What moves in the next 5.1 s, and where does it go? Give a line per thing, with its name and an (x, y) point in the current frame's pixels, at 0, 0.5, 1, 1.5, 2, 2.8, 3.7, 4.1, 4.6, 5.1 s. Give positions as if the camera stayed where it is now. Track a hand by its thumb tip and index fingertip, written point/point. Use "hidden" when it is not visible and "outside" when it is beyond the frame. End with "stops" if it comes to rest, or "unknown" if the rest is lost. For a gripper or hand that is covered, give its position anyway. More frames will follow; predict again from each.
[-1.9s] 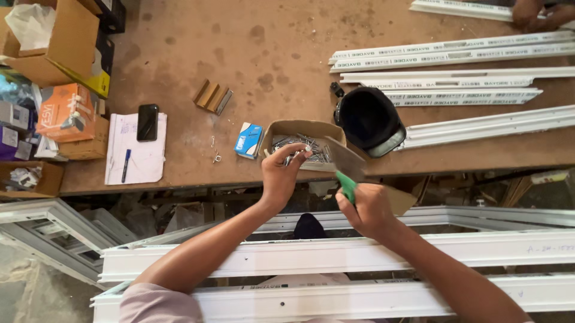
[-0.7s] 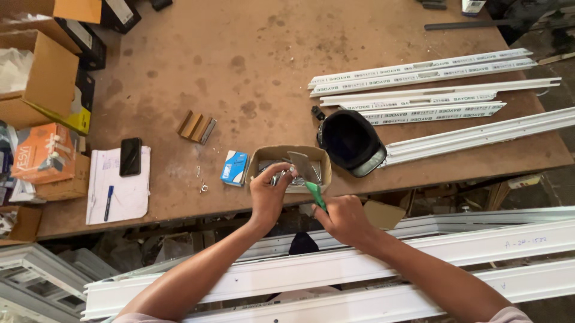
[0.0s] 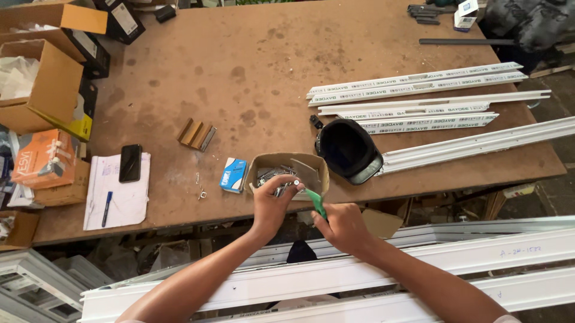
putty knife with green handle: (313, 192) (310, 190) (310, 190) (311, 190) (311, 192) (316, 197) (312, 196) (315, 196) (312, 206) (317, 190)
long silver screw: (294, 183) (295, 184) (292, 186) (289, 185) (288, 188) (292, 189) (291, 192) (292, 193) (304, 216) (299, 192)
left hand: (300, 188)/(297, 182) (300, 188)/(296, 183) (299, 189)/(297, 183) (295, 186)/(291, 179) (293, 188)/(290, 182) (295, 190)/(293, 185) (295, 197)/(292, 197) (295, 197)/(293, 197) (314, 229)/(317, 218) (307, 198)/(309, 191)
right hand: (314, 213)/(321, 219) (312, 214)/(320, 219) (312, 215)/(323, 224) (312, 216)/(325, 224) (312, 218)/(328, 229) (311, 225)/(323, 244) (315, 225)/(330, 239) (320, 225)/(336, 237) (317, 230)/(330, 231) (320, 214)/(326, 210)

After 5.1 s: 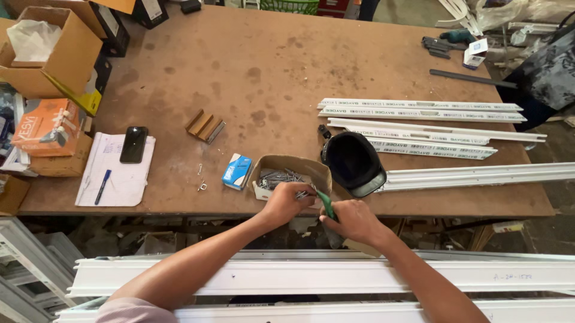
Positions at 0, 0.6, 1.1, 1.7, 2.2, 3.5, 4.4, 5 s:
long silver screw: (305, 194) (305, 190) (293, 184) (297, 184) (303, 184) stops
left hand: (313, 201)/(314, 194) (312, 192)/(311, 192) (300, 180)/(302, 180) (304, 186)/(306, 184) stops
right hand: (323, 219)/(328, 215) (324, 206)/(323, 189) (328, 200)/(330, 196) (330, 200)/(330, 194) (327, 200)/(329, 197) (327, 202)/(331, 198) stops

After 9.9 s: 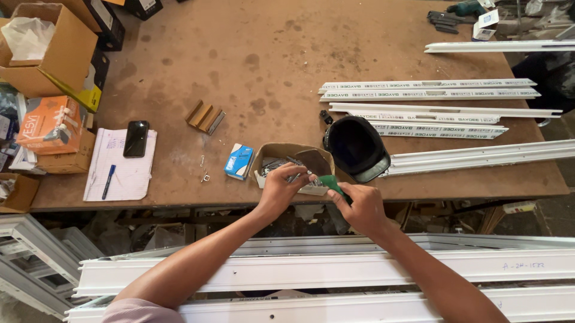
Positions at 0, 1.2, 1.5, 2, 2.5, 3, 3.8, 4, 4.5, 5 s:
putty knife with green handle: (327, 179) (346, 184) (338, 186) (336, 185) (354, 173) (328, 190) (346, 174) (341, 176) (351, 169) (357, 171)
long silver screw: (308, 175) (290, 164) (303, 185) (315, 191) (327, 188) (313, 169) (306, 171) (303, 176) (311, 168) (324, 195)
left hand: (313, 179)/(307, 171) (290, 165)/(284, 152) (303, 196)/(308, 180) (322, 195)/(324, 184) (324, 193)/(327, 188) (305, 176)/(308, 177) (308, 174)/(306, 173) (309, 174)/(307, 173) (306, 176)/(306, 180) (324, 199)/(320, 200)
right hand: (330, 193)/(336, 186) (339, 190)/(348, 188) (333, 194)/(342, 189) (339, 195)/(339, 187) (343, 182)/(344, 185) (330, 199)/(327, 184) (343, 179)/(349, 184) (340, 181)/(347, 188) (350, 172)/(346, 182) (340, 186)/(340, 189)

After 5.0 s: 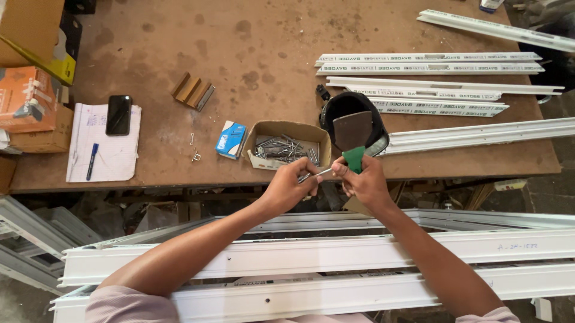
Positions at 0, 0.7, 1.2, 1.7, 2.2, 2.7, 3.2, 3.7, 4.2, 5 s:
putty knife with green handle: (354, 149) (346, 147) (347, 145) (373, 129) (349, 150) (328, 162) (335, 150) (337, 146) (329, 158) (341, 146)
long silver screw: (319, 174) (309, 149) (310, 150) (315, 153) (324, 175) (294, 167) (300, 159) (308, 156) (299, 164) (305, 150)
left hand: (320, 179)/(315, 180) (301, 157)/(306, 166) (303, 157)/(306, 167) (308, 160)/(305, 164) (318, 181)/(318, 187) (299, 164)/(301, 168) stops
right hand: (336, 165)/(336, 168) (340, 151)/(338, 166) (342, 149)/(342, 166) (366, 133)/(364, 149) (333, 165)/(340, 158) (327, 168)/(331, 179) (332, 158)/(333, 164) (334, 152)/(339, 159) (326, 166)/(329, 175) (341, 151)/(335, 167)

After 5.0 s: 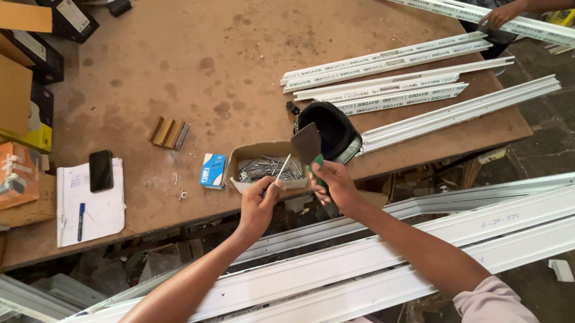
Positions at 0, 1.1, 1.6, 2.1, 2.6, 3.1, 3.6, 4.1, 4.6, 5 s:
putty knife with green handle: (314, 159) (324, 154) (330, 143) (322, 153) (303, 179) (316, 157) (310, 166) (326, 152) (308, 167) (313, 164)
long silver screw: (281, 170) (283, 168) (293, 207) (293, 208) (293, 209) (303, 182) (282, 180) (287, 166) (275, 181) (284, 166)
left hand: (278, 182)/(282, 189) (280, 182)/(283, 188) (286, 212)/(280, 223) (267, 189)/(258, 177) (299, 206)/(305, 195) (296, 189)/(300, 196) (287, 180)/(288, 182) (282, 177)/(287, 178) (284, 177)/(287, 183) (278, 175)/(283, 180)
right hand: (315, 164)/(313, 180) (331, 152)/(327, 175) (329, 148)/(334, 165) (320, 159)/(324, 173) (301, 195)/(309, 198) (307, 173)/(314, 177) (309, 174)/(319, 176) (320, 158)/(332, 169) (306, 175)/(319, 175) (318, 156)/(318, 179)

